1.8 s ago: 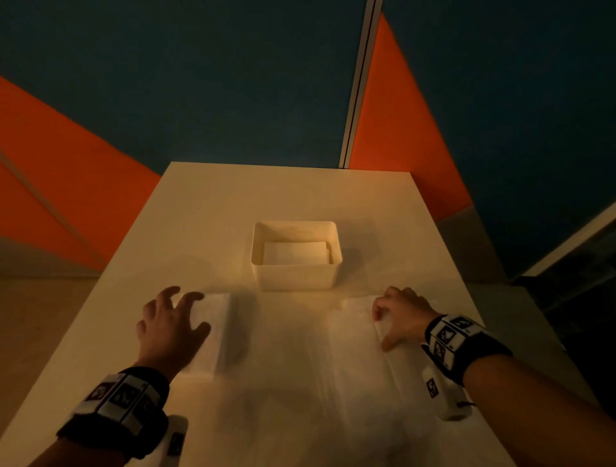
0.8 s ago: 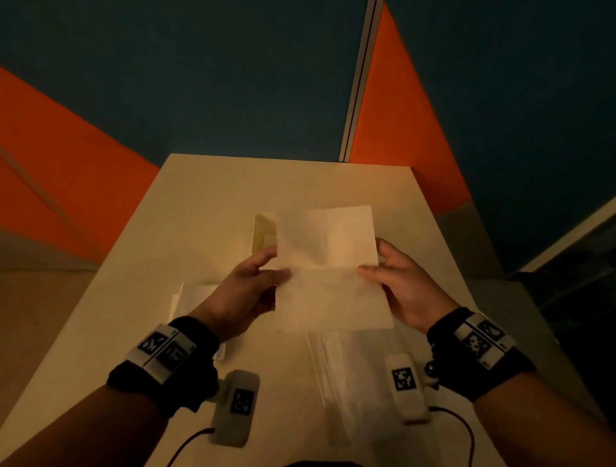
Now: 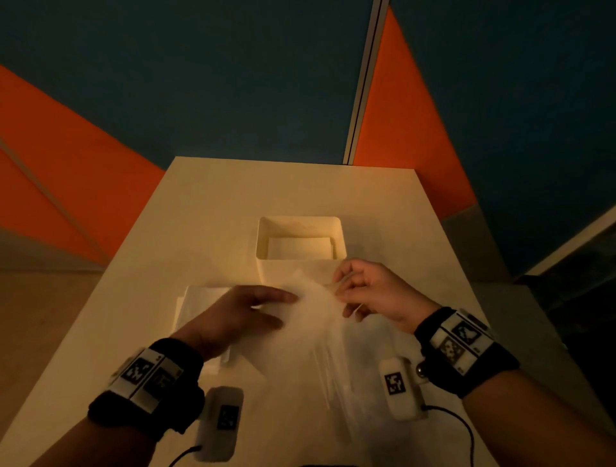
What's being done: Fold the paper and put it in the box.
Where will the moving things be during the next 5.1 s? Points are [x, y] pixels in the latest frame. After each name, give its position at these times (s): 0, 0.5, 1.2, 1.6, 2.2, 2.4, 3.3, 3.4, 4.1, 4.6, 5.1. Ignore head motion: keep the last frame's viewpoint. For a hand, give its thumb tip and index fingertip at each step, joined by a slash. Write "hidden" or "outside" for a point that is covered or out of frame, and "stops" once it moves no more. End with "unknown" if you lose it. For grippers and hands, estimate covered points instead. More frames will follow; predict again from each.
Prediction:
white paper sheet: [294, 327] [206, 321] [212, 319] [212, 319] [212, 319] [212, 319] [212, 319] [212, 319] [212, 319] [212, 319] hidden
white paper sheet: hidden hidden [375, 354] [375, 354] [375, 354] [375, 352] [355, 310] [338, 301] [324, 299] [315, 338] [205, 317]
left hand: [285, 327]/[297, 301] [199, 323]/[200, 302] [211, 325]/[205, 304] [241, 323]/[238, 300] [244, 328]/[244, 305] [244, 329]/[244, 307] [301, 340]/[317, 308] [308, 341]/[321, 302] [285, 283]/[305, 277] [295, 327]/[316, 307] [197, 322]/[203, 301]
right hand: [336, 297]/[334, 284] [398, 305]/[395, 299] [383, 337]/[379, 304] [383, 311]/[377, 302] [399, 302]/[354, 298] [398, 303]/[352, 300] [352, 257]/[362, 262] [352, 249]/[355, 256] [360, 272]/[350, 277] [325, 307]/[317, 296] [382, 301]/[378, 299]

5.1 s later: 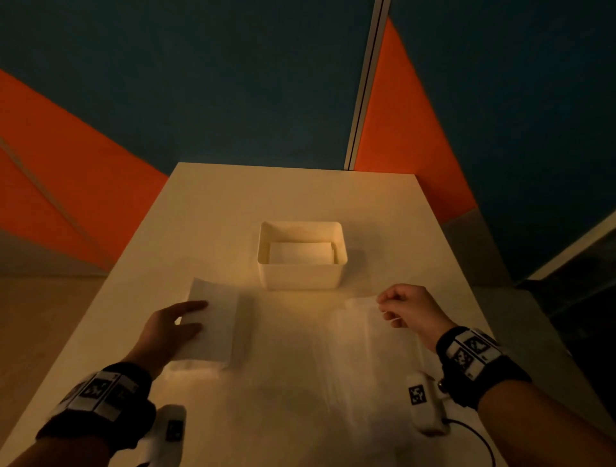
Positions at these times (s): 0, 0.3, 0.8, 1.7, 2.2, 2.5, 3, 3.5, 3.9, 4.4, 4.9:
white paper sheet: [207, 321] [211, 326] [213, 310] [213, 310] [213, 310] [213, 310] [213, 310] hidden hidden hidden hidden
white paper sheet: hidden [376, 358] [376, 358] [369, 307] [334, 277] [326, 267] [327, 317] [225, 315] [210, 327] [212, 319] [212, 319]
white paper sheet: hidden hidden hidden hidden hidden hidden hidden hidden [379, 359] [379, 359] [375, 301]
left hand: [199, 327]/[205, 306] [201, 340]/[205, 319] [214, 337]/[209, 309] [271, 328]/[272, 314] [309, 279]/[310, 262] [292, 266]/[300, 248] [302, 285]/[318, 283] [219, 318]/[223, 295] [198, 337]/[201, 317] [209, 335]/[202, 312] [295, 320]/[293, 307]
right hand: [383, 306]/[379, 304] [395, 325]/[390, 307] [400, 336]/[397, 313] [380, 289]/[375, 281] [350, 266]/[347, 243] [354, 277]/[346, 255] [346, 294]/[342, 286] [391, 310]/[382, 308] [413, 325]/[407, 313] [407, 347]/[403, 313] [377, 277]/[379, 273]

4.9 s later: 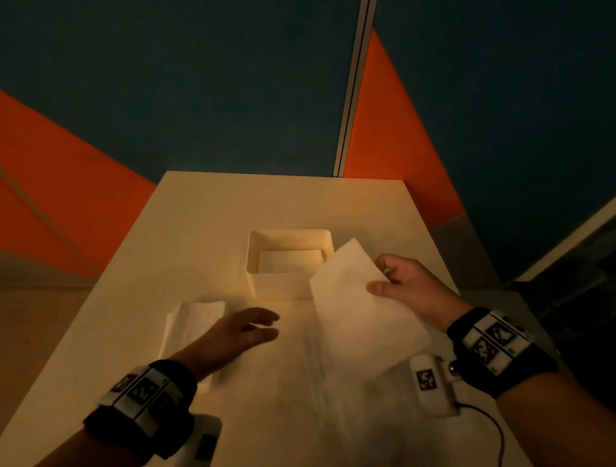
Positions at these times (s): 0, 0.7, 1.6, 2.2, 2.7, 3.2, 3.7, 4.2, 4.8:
white paper sheet: [364, 310] [315, 295] [203, 332] [197, 342] stops
white paper sheet: hidden hidden hidden [363, 367] [363, 367] [366, 364] [318, 297] [312, 302] [309, 347]
left hand: [284, 331]/[283, 317] [284, 284]/[293, 278] [193, 333]/[196, 310] [186, 360]/[183, 341] [196, 351]/[186, 331] [206, 346]/[194, 319] [298, 318]/[301, 309] [285, 277]/[289, 272] [289, 333]/[308, 317]
right hand: [366, 286]/[368, 281] [350, 280]/[337, 271] [356, 311]/[356, 308] [404, 338]/[392, 316] [376, 349]/[370, 309] [372, 320]/[378, 314] [347, 265]/[351, 266] [342, 300]/[334, 281] [330, 305]/[327, 310]

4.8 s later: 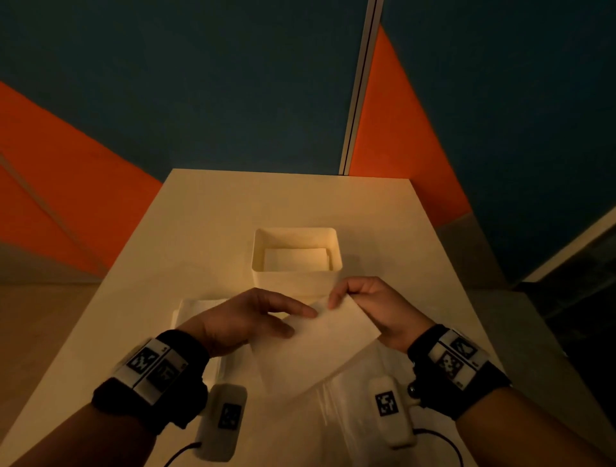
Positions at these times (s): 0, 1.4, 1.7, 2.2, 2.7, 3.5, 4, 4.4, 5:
white paper sheet: [316, 345] [202, 338] [203, 329] [203, 329] [203, 329] [203, 329] hidden hidden hidden
white paper sheet: hidden [367, 366] [372, 367] [364, 318] [316, 289] [317, 330] [234, 310] [199, 338] [200, 335]
left hand: [295, 330]/[314, 315] [190, 355]/[181, 334] [206, 341]/[196, 318] [309, 333]/[310, 351] [303, 288]/[297, 266] [273, 276]/[303, 301] [220, 316]/[221, 294] [192, 348]/[178, 332] [199, 354]/[180, 343]
right hand: [336, 304]/[332, 308] [370, 335]/[369, 312] [375, 315]/[377, 312] [358, 274]/[348, 278] [358, 272]/[354, 258] [341, 301]/[337, 299] [362, 306]/[361, 301] [387, 310]/[384, 308] [378, 353]/[372, 323]

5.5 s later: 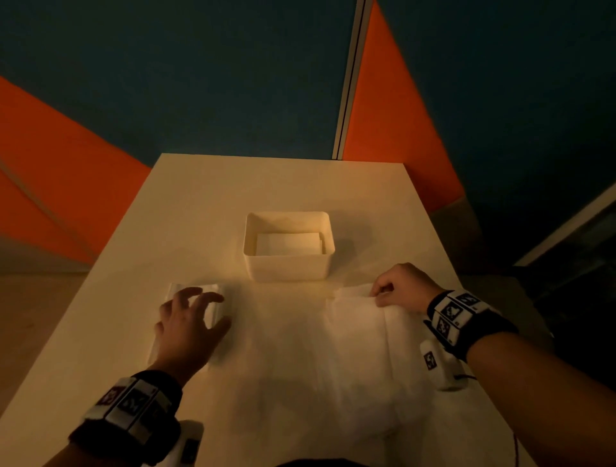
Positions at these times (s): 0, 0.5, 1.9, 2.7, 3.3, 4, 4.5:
white paper sheet: [366, 349] [368, 346] [307, 294] [202, 303] [185, 317] stops
white paper sheet: hidden hidden hidden hidden [364, 345] [368, 335] [306, 279]
left hand: [230, 319]/[222, 299] [241, 324]/[237, 302] [267, 267]/[288, 266] [190, 309]/[194, 286] [178, 339]/[177, 322] [238, 313]/[240, 298] [296, 296]/[299, 283]
right hand: [375, 304]/[369, 297] [379, 310]/[367, 301] [355, 264]/[338, 271] [358, 296]/[354, 294] [386, 335]/[379, 303] [376, 299]/[383, 294] [341, 253]/[342, 238]

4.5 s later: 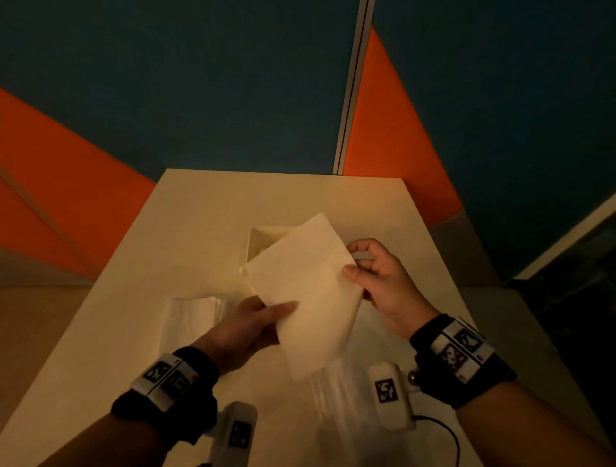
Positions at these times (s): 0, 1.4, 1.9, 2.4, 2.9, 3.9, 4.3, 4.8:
white paper sheet: [310, 294] [208, 315] [189, 338] [190, 329] stops
white paper sheet: hidden hidden [368, 358] [368, 358] [371, 353] [316, 287] [316, 308] [278, 339]
left hand: [300, 311]/[301, 297] [199, 322]/[200, 294] [175, 360]/[174, 336] [204, 344]/[194, 310] [231, 343]/[227, 306] [287, 285]/[288, 264] [265, 282]/[289, 287] [263, 330]/[276, 312]
right hand: [343, 268]/[343, 253] [360, 313]/[356, 311] [394, 338]/[388, 320] [384, 335]/[379, 289] [382, 328]/[378, 294] [346, 274]/[340, 257] [367, 256]/[344, 286] [321, 313]/[316, 307]

